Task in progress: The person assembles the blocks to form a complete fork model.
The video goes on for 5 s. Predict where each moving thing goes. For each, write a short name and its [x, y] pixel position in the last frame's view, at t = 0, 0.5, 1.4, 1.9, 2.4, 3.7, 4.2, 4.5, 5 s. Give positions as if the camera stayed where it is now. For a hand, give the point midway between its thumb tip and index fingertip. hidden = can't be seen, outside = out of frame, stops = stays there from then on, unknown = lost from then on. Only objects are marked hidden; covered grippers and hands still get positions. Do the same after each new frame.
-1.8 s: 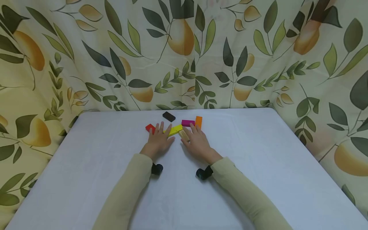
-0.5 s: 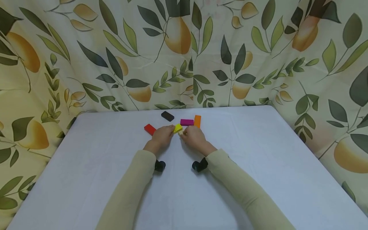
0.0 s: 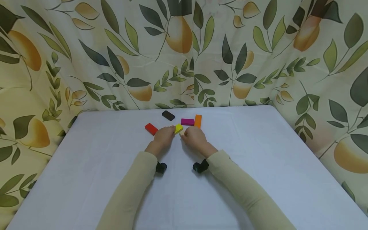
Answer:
yellow block: [177, 130] [177, 130] [177, 133] [177, 134] [178, 135] [176, 138] stops
natural wood block: [183, 134] [183, 137] [184, 142] [183, 142] [183, 143] [186, 147] [185, 149] [185, 151] [186, 152]
left hand: [182, 132] [182, 133] [182, 135] [182, 138] [183, 139] [186, 133] stops
right hand: [190, 137] [190, 140] [191, 145] [191, 146] [191, 147] [191, 142] [191, 144] [191, 146] [191, 148]

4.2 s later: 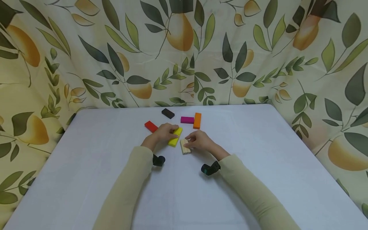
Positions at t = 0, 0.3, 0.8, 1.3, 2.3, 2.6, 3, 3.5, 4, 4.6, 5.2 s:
natural wood block: [185, 146] [185, 148] [186, 150] [185, 151] [185, 155] [185, 157] [184, 159] [180, 159] stops
right hand: [191, 142] [191, 144] [191, 145] [192, 147] [192, 151] [192, 153] [190, 154] [188, 155] stops

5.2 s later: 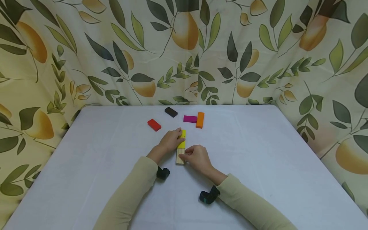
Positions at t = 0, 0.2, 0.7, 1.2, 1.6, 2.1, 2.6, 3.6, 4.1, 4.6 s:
left hand: [191, 135] [190, 135] [191, 135] [189, 144] [190, 148] unknown
right hand: [188, 154] [188, 154] [188, 154] [189, 154] [189, 154] [189, 154] [193, 146] [203, 127] [206, 123] [205, 122]

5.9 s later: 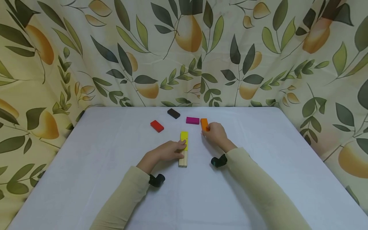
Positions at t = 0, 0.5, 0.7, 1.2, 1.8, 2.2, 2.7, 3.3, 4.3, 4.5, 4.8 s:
orange block: [205, 126] [205, 129] [205, 129] [205, 132] [202, 133] [201, 133] [200, 132] [199, 131] [197, 130] stops
right hand: [211, 131] [211, 134] [211, 136] [211, 139] [210, 139] [210, 138] [211, 137] [212, 133] [210, 131] [209, 131] unknown

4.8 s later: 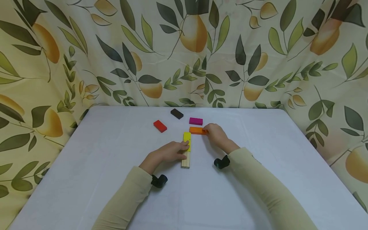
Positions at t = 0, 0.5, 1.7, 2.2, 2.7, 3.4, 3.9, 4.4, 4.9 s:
orange block: [199, 131] [197, 131] [192, 130] [190, 131] stops

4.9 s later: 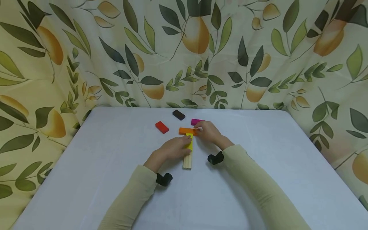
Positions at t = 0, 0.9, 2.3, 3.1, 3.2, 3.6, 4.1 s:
right hand: [201, 130] [202, 124] [209, 123] [208, 123] [206, 123] stops

